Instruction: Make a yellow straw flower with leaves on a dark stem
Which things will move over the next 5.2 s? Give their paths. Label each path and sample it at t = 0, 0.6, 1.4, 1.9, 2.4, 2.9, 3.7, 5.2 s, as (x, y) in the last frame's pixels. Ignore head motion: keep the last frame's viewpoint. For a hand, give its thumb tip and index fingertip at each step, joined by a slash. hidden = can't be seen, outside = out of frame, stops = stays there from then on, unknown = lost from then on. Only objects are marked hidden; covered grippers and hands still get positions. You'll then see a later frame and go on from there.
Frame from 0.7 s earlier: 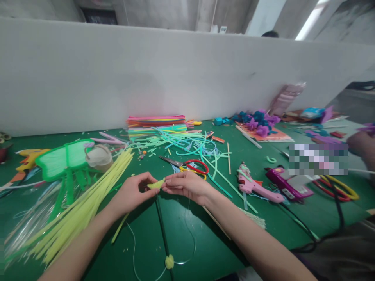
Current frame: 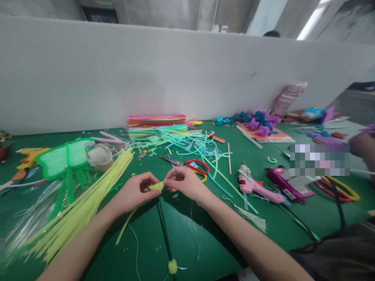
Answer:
short yellow straw strip: (126, 222) (130, 216) (130, 216) (129, 217) (129, 217) (129, 218) (139, 209) (138, 210)
left hand: (163, 191)/(160, 188) (162, 184)/(159, 193) (163, 184)/(162, 193) (162, 185)/(161, 182) (161, 184)/(160, 182) (157, 183)/(157, 183) (128, 228)/(122, 233) (143, 196)/(147, 187)
right hand: (163, 182)/(167, 181) (165, 184)/(163, 184) (161, 178)/(163, 184) (160, 181)/(162, 187) (160, 183)/(162, 187) (165, 181)/(165, 187) (169, 179)/(171, 184) (168, 179)/(171, 184)

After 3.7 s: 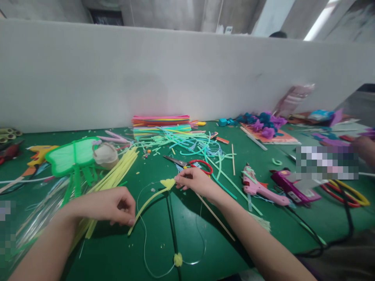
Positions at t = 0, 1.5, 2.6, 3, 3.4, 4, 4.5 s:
short yellow straw strip: (144, 206) (144, 207) (134, 206) (131, 201) (132, 199) (134, 182) (136, 173)
left hand: (135, 224)/(129, 230) (149, 193)/(152, 186) (162, 199)/(161, 192) (167, 190)/(162, 194) (167, 190)/(165, 192) (159, 186)/(156, 189) (154, 177)/(153, 183)
right hand: (174, 178)/(176, 183) (173, 178)/(176, 183) (171, 176)/(170, 181) (172, 179)/(172, 180) (170, 180)/(170, 183) (171, 180)/(169, 184) (162, 183)/(165, 185)

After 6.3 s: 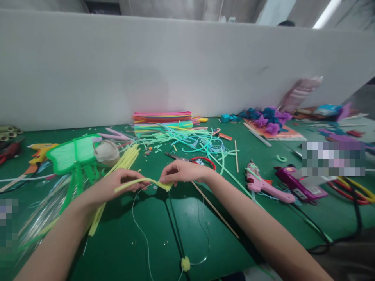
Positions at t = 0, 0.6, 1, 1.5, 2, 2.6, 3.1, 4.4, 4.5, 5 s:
dark stem with yellow flower wraps and clear loop: (176, 226) (176, 228) (175, 228) (174, 229) (172, 234) (172, 229) (173, 227) (169, 229) (170, 229) (170, 223)
short yellow straw strip: (137, 181) (142, 181) (134, 185) (152, 214) (161, 209) (168, 206) (169, 209) (166, 211) (166, 212) (166, 203)
left hand: (146, 185)/(153, 186) (156, 181)/(156, 189) (155, 182)/(155, 189) (158, 187)/(155, 192) (157, 185)/(152, 190) (159, 183)/(154, 188) (160, 183)/(153, 188) (163, 184)/(155, 194) (163, 184)/(154, 194) (156, 175)/(153, 183)
right hand: (160, 182)/(161, 186) (159, 184)/(160, 187) (158, 184)/(158, 186) (156, 188)/(159, 186) (154, 179)/(156, 181) (161, 182)/(165, 182) (162, 179)/(165, 179) (162, 180)/(170, 188) (162, 180)/(169, 188) (166, 174)/(171, 184)

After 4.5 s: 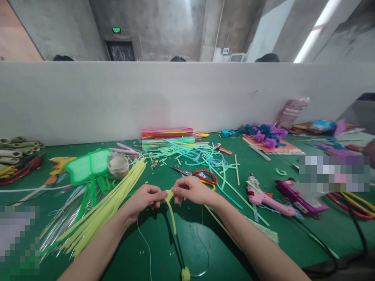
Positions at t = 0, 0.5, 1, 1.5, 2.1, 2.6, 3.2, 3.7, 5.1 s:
dark stem with yellow flower wraps and clear loop: (176, 235) (176, 230) (176, 233) (165, 205) (162, 181) (126, 192) (128, 192) (128, 191) (125, 195)
short yellow straw strip: (173, 219) (173, 211) (172, 216) (176, 178) (151, 181) (149, 188) (151, 191) (153, 192) (150, 188)
left hand: (170, 193)/(162, 203) (164, 185)/(161, 192) (165, 191)/(162, 195) (162, 183)/(165, 181) (163, 178)/(164, 175) (168, 188)/(168, 185) (169, 192)/(166, 189) (168, 192)/(167, 189) (168, 184)/(166, 174)
right hand: (170, 189)/(176, 197) (173, 184)/(177, 194) (173, 188)/(175, 197) (188, 162)/(186, 167) (173, 177)/(171, 184) (174, 176)/(172, 191) (171, 180)/(172, 187) (173, 177)/(172, 181) (185, 195)/(194, 165)

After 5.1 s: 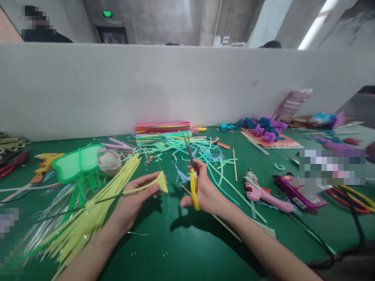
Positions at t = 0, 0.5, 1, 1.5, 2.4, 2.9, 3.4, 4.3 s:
dark stem with yellow flower wraps and clear loop: (111, 197) (101, 200) (103, 201) (109, 204) (107, 208) (106, 204) stops
scissors with red and yellow handles: (193, 173) (184, 184) (184, 184) (185, 183) (184, 181) (183, 181) (181, 181) (188, 184)
short yellow straw strip: (141, 188) (132, 185) (133, 184) (137, 182) (137, 185) (137, 181) (137, 177) (168, 185)
left hand: (160, 183)/(159, 172) (152, 182)/(150, 169) (150, 180)/(151, 168) (155, 180)/(153, 169) (156, 180)/(153, 170) (155, 180)/(152, 171) (155, 180)/(153, 173) (154, 183)/(154, 175)
right hand: (180, 194)/(189, 162) (187, 192)/(179, 176) (188, 190)/(180, 176) (185, 189)/(180, 174) (186, 187)/(182, 172) (190, 184)/(181, 174) (179, 180)/(184, 178) (186, 184)/(191, 179)

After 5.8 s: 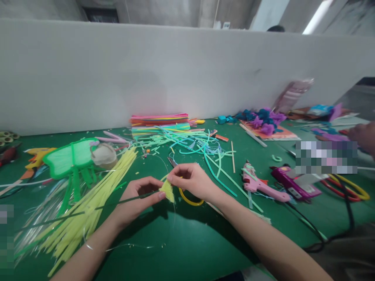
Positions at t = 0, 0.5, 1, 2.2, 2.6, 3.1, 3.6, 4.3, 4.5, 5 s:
dark stem with yellow flower wraps and clear loop: (114, 204) (108, 204) (107, 206) (133, 206) (147, 200) (153, 174) (157, 180) (151, 174) (151, 176) (154, 178)
left hand: (165, 193)/(165, 189) (161, 187)/(159, 189) (161, 186)/(157, 190) (156, 176)/(160, 178) (159, 182)/(159, 190) (155, 181)/(154, 180) (158, 183)/(159, 185) (152, 177)/(150, 178) (152, 178)/(151, 180) (156, 181)/(153, 187)
right hand: (167, 178)/(169, 182) (167, 189)/(169, 196) (165, 191)/(168, 196) (178, 163)/(176, 169) (183, 155)/(173, 153) (186, 155)/(168, 164) (172, 167)/(171, 176) (180, 156)/(169, 166) (175, 162)/(170, 165) (171, 167)/(170, 170)

